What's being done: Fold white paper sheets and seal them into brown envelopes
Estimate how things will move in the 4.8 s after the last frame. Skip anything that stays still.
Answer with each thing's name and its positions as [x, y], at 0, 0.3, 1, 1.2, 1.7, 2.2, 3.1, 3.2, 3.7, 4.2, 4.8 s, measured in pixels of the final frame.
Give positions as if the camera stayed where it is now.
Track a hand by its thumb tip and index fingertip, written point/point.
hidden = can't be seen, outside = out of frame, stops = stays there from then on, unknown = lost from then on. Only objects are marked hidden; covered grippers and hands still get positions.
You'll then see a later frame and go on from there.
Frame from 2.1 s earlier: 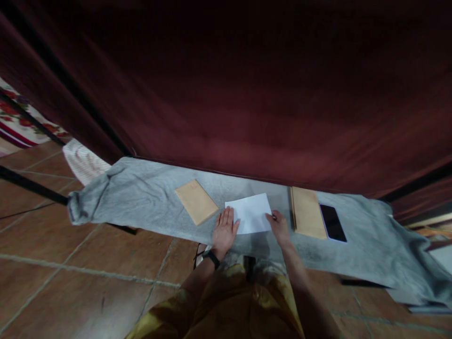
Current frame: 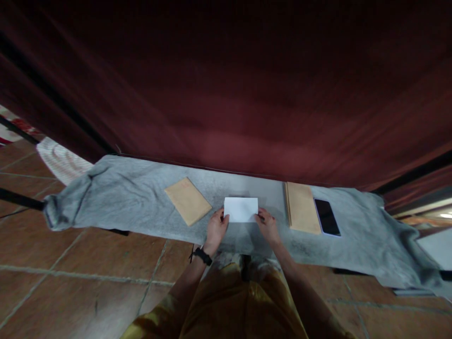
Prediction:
white paper sheet: [241, 210] [240, 215] [238, 215] [238, 215] [237, 217] [238, 219] [247, 225] stops
brown envelope: [188, 201] [188, 201] [188, 201] [188, 201] [188, 201] [188, 201] [188, 201] [188, 201] [188, 201] [187, 200] [208, 213]
left hand: [227, 216]/[228, 214] [225, 220]/[223, 210] [244, 225]/[246, 213] [245, 225]/[245, 213] [237, 224]/[227, 210] [229, 231]/[235, 223] [233, 229]/[229, 208] [229, 227]/[231, 206] [242, 233]/[244, 218] [207, 223]/[208, 211] [231, 232]/[236, 228]
right hand: [257, 215]/[255, 211] [258, 219]/[257, 213] [256, 221]/[255, 216] [252, 221]/[248, 213] [249, 221]/[251, 208] [244, 233]/[243, 220] [260, 224]/[262, 218] [263, 226]/[268, 217] [251, 232]/[247, 220] [241, 234]/[242, 221] [232, 217]/[229, 214]

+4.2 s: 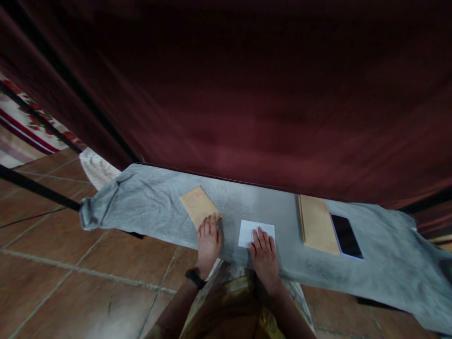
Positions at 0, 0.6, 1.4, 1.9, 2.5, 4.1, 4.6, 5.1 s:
brown envelope: [201, 208] [220, 222] [218, 221] [242, 232] [245, 232] [254, 248] [260, 265] [241, 249]
left hand: [219, 232]/[219, 220] [241, 243]/[247, 239] [232, 246]/[222, 218] [248, 262]/[251, 221] [253, 256]/[256, 220] [240, 260]/[249, 229] [247, 275]/[263, 250] [235, 262]/[247, 236]
right hand: [252, 246]/[253, 232] [243, 228]/[240, 225] [240, 229]/[237, 225] [266, 229]/[265, 228] [272, 233]/[272, 227] [282, 251]/[279, 250] unknown

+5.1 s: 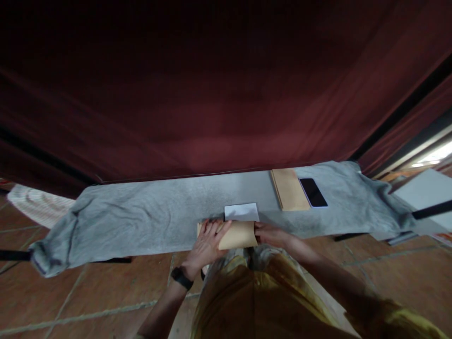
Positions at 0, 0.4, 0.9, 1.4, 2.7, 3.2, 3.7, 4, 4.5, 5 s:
white paper sheet: [242, 214] [242, 216] [240, 218] [239, 219] [238, 219] [241, 218] [249, 216] [249, 213] stops
brown envelope: [228, 234] [203, 227] [198, 230] [196, 233] [201, 235] [212, 229] [221, 228] [223, 226] stops
left hand: [225, 248]/[230, 221] [204, 243]/[195, 217] [201, 246]/[190, 220] [199, 248]/[188, 223] [203, 249]/[194, 223] [213, 243]/[209, 216] [220, 242]/[218, 214] [223, 241]/[223, 214] [225, 239]/[226, 213] [226, 239]/[227, 213]
right hand: [250, 222]/[248, 220] [253, 219]/[259, 215] [254, 220]/[257, 216] [252, 220]/[256, 214] [249, 217]/[251, 221] [241, 218]/[241, 225] [244, 216]/[243, 222] [245, 216]/[242, 222] [243, 220]/[243, 224] [247, 220]/[248, 215]

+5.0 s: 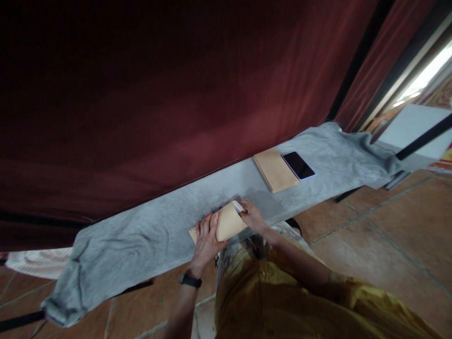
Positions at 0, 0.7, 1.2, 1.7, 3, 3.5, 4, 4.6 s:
brown envelope: [220, 225] [219, 204] [221, 196] [222, 201] stops
left hand: [225, 238]/[217, 214] [232, 221]/[228, 221] [221, 216]/[220, 209] [218, 221]/[217, 211] [234, 208]/[234, 197] [234, 226]/[236, 218] [230, 225]/[234, 219] [225, 207]/[224, 198]
right hand: [239, 214]/[239, 209] [240, 208]/[241, 206] [239, 207]/[241, 211] [245, 210]/[245, 213] [240, 212]/[235, 213] [222, 202]/[214, 198] [223, 207]/[217, 199] [246, 226]/[237, 221]

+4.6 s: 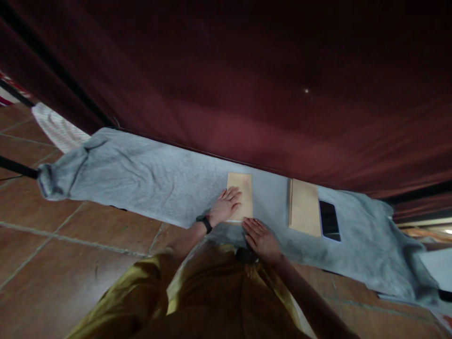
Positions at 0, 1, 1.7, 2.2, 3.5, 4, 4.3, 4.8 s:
brown envelope: [239, 198] [241, 197] [241, 197] [241, 198] [240, 196] [241, 196] [240, 197] [249, 190]
left hand: [239, 205]/[242, 195] [229, 221]/[236, 216] [234, 219]/[240, 216] [250, 204]/[253, 194] [254, 198]/[254, 187] [231, 210]/[231, 198] [231, 216]/[231, 206] unknown
right hand: [248, 237]/[241, 225] [252, 232]/[245, 225] [252, 233]/[245, 224] [251, 229]/[245, 224] [236, 231]/[236, 217] [235, 231]/[236, 215] [234, 229]/[238, 215] [255, 210]/[244, 211]

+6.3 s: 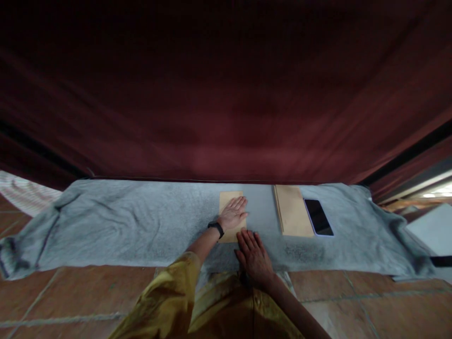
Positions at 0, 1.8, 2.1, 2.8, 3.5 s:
brown envelope: [233, 217] hidden hidden [252, 215] [250, 216]
right hand: [239, 252]/[237, 235] [294, 243]/[290, 228] [313, 246]/[307, 232] [264, 245]/[258, 231] [261, 254]/[257, 238]

